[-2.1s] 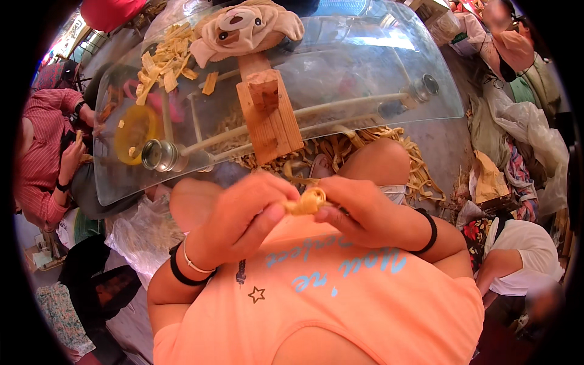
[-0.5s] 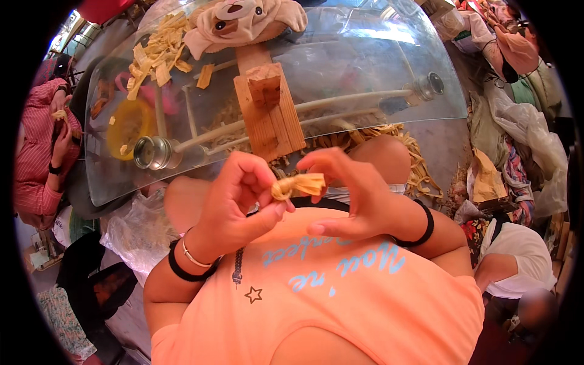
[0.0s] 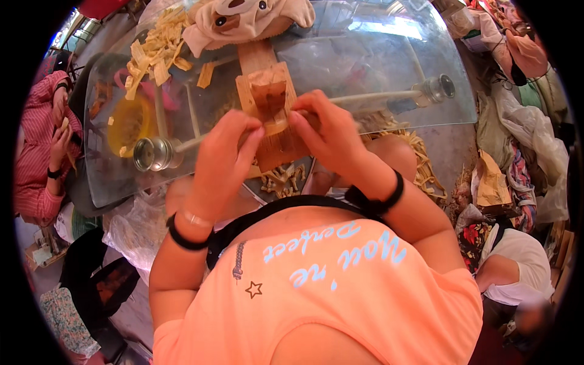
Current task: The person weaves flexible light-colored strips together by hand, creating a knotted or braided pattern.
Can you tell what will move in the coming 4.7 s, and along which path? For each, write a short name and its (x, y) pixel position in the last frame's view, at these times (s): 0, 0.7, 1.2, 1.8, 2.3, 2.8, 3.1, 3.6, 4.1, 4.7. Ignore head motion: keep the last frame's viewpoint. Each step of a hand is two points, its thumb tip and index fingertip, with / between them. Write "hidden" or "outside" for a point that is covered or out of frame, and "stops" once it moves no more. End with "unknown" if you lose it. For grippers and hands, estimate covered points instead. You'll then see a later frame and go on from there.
pale yellow flexible strip: (276, 126) (360, 157) (357, 221) (372, 202) (375, 210) (365, 206) (365, 199) (313, 195) (286, 165) (257, 135)
left hand: (257, 133)/(253, 125) (310, 190)/(305, 146) (342, 226)/(333, 211) (317, 215)/(331, 190) (339, 210)/(330, 192) (314, 227)/(311, 203) (321, 223)/(331, 212) (291, 206)/(290, 189) (289, 176)/(280, 157) (247, 139)/(250, 139)
right hand: (297, 116)/(302, 105) (387, 161)/(360, 166) (342, 225)/(339, 252) (341, 231)/(329, 211) (330, 206)/(342, 195) (351, 199)/(358, 208) (371, 174)/(355, 206) (342, 159)/(326, 194) (307, 147)/(306, 143) (310, 138)/(303, 120)

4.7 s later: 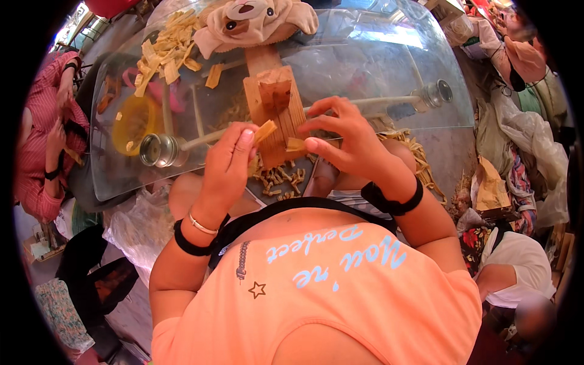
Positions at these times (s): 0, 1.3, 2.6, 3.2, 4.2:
pale yellow flexible strip: (263, 133) (390, 177) (347, 202) (377, 199) (327, 201)
left hand: (253, 137)/(256, 137) (339, 207)/(338, 199) (284, 206)/(282, 210) (325, 205)/(324, 184) (280, 209)/(273, 204)
right hand: (314, 137)/(307, 120) (358, 183)/(348, 184) (367, 200)/(379, 200) (349, 197)/(366, 212) (347, 197)/(368, 214)

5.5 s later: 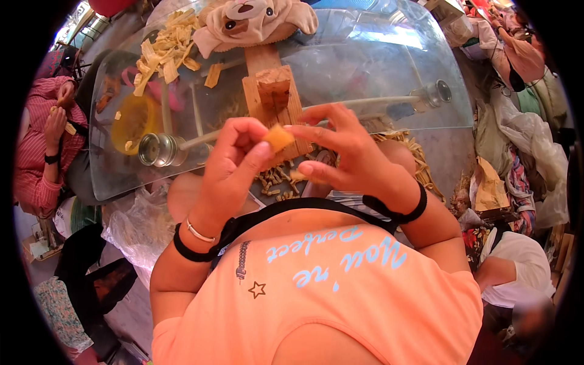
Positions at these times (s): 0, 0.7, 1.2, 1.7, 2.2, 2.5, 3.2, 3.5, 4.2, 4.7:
pale yellow flexible strip: (276, 140) (326, 216) (359, 174) (374, 140) (384, 172) (373, 187) (338, 193) (381, 204) (292, 164) (277, 128)
left hand: (265, 144)/(264, 128) (322, 200)/(335, 165) (342, 204)/(344, 192) (342, 206)/(337, 194) (329, 174)/(327, 145) (335, 173)/(331, 156) (311, 195)/(307, 181) (319, 204)/(322, 187) (283, 179)/(265, 148) (263, 133)/(258, 134)
right hand: (307, 163)/(298, 134) (333, 237)/(346, 227) (341, 198)/(340, 226) (352, 172)/(340, 165) (335, 175)/(342, 155) (338, 181)/(346, 172) (336, 200)/(342, 201) (327, 203)/(338, 205) (343, 207)/(352, 225) (297, 125)/(302, 117)

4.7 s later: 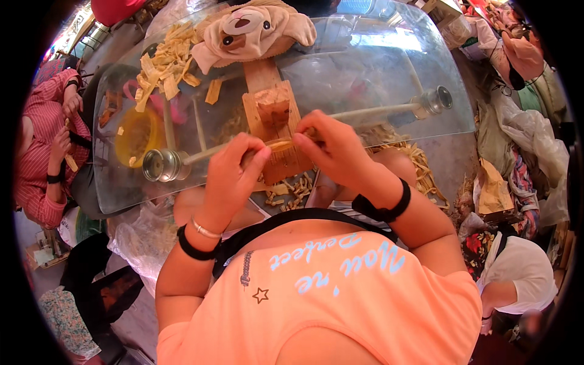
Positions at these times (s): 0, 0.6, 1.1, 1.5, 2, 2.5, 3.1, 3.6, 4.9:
pale yellow flexible strip: (278, 145) (322, 160) (337, 196) (347, 179) (361, 211) (347, 199) (326, 221) (332, 213) (257, 145)
left hand: (265, 151)/(260, 151) (300, 187)/(304, 154) (309, 184)/(311, 158) (302, 178)/(298, 192) (317, 209)/(319, 177) (330, 196)/(327, 178) (325, 233)/(325, 209) (291, 211)/(286, 206) (247, 147)/(247, 150)
right hand: (298, 142)/(303, 134) (346, 145)/(317, 146) (316, 229)/(317, 231) (322, 183)/(311, 189) (334, 219)/(323, 204) (341, 198)/(349, 187) (327, 225)/(335, 221) (339, 217)/(351, 223) (303, 171)/(304, 148)

